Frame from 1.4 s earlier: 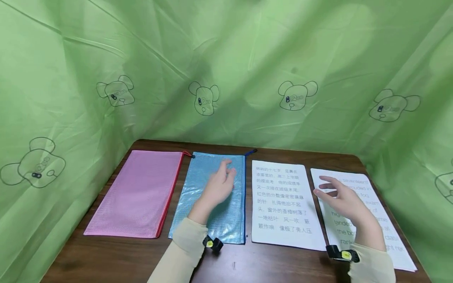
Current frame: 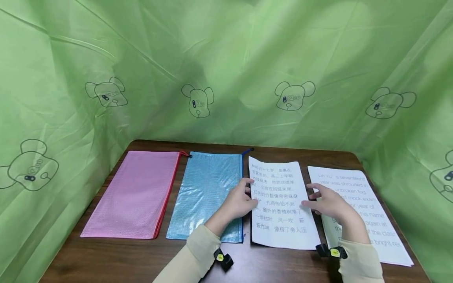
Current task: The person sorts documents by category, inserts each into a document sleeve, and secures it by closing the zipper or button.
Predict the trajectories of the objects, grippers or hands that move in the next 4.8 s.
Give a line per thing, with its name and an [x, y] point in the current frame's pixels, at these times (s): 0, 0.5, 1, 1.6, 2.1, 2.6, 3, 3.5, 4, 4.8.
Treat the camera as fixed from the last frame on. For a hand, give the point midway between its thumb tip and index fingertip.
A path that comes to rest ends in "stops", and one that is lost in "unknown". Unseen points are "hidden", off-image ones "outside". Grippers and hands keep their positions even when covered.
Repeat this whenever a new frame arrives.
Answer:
paper stack with Chinese text: [280, 200] [280, 195] [278, 182] [286, 180] [288, 191] [289, 194] [289, 195] [289, 196] [282, 195] [273, 187]
left hand: [255, 192] [255, 187] [249, 178] [246, 178] [242, 187] [242, 191] [239, 188] [239, 182] [238, 181] [241, 187]
right hand: [305, 195] [301, 189] [300, 178] [311, 176] [311, 183] [311, 186] [312, 186] [312, 185] [301, 182] [293, 178]

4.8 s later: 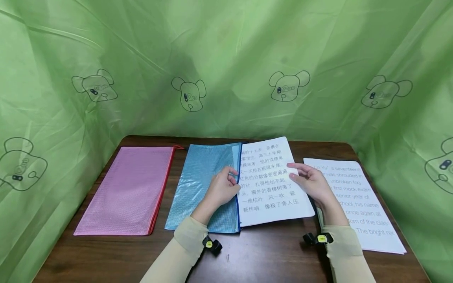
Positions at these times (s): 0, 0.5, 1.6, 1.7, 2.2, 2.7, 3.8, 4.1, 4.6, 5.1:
paper stack with Chinese text: [269, 181] [264, 180] [250, 181] [249, 181] [242, 183] [237, 185] [233, 185] [229, 184] [221, 184] [219, 184]
right hand: [289, 171] [286, 170] [272, 173] [271, 173] [264, 175] [259, 178] [262, 177] [257, 177] [249, 176] [246, 176]

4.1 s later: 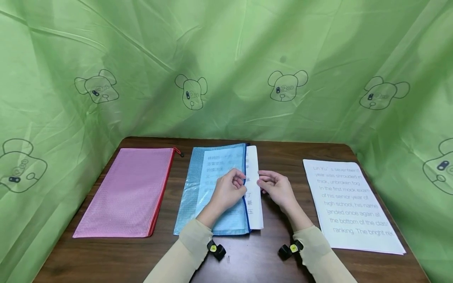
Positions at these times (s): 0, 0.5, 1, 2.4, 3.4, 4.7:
paper stack with Chinese text: [229, 186] [222, 186] [219, 186] [217, 189] stops
left hand: [243, 185] [243, 184] [243, 183] [243, 186] [237, 157] [237, 151]
right hand: [258, 178] [250, 177] [247, 177] [257, 173] [256, 158] [250, 152]

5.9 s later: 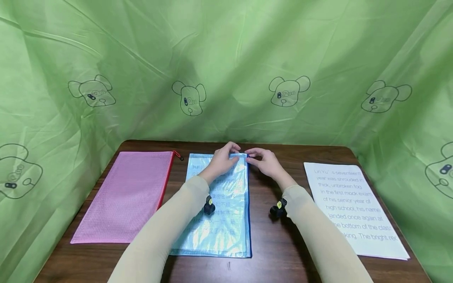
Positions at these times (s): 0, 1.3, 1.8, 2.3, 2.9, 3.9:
paper stack with Chinese text: [214, 201] [212, 203] [212, 201] [211, 198] [210, 195] [211, 191]
blue zipper document pouch: [214, 201] [212, 203] [212, 201] [211, 198] [210, 195] [210, 191]
left hand: [238, 153] [237, 156] [235, 152] [232, 147] [225, 141] [214, 135]
right hand: [245, 156] [247, 161] [246, 164] [245, 172] [246, 184] [252, 199]

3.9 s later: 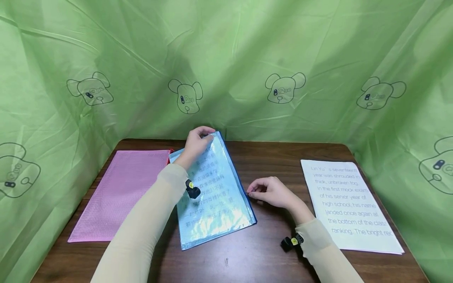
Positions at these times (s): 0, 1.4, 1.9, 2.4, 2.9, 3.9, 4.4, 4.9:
left hand: [212, 133] [196, 127] [203, 127] [221, 135] [231, 141] [240, 142] [265, 153] [298, 180]
right hand: [249, 196] [260, 206] [258, 203] [263, 193] [272, 187] [333, 178] [365, 184] [368, 189]

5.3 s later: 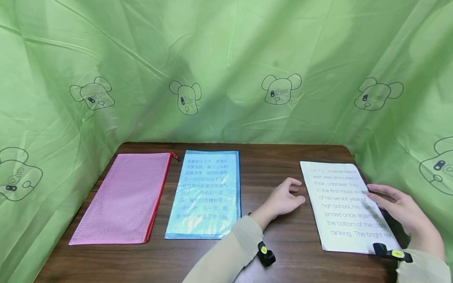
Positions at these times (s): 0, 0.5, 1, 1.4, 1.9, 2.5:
paper stack with English text: [345, 205] [333, 205] [331, 205] [326, 205] [316, 196] [294, 183]
left hand: [304, 193] [302, 194] [302, 195] [297, 193] [288, 189] [267, 177]
right hand: [368, 193] [359, 197] [355, 198] [350, 196] [341, 188] [318, 178]

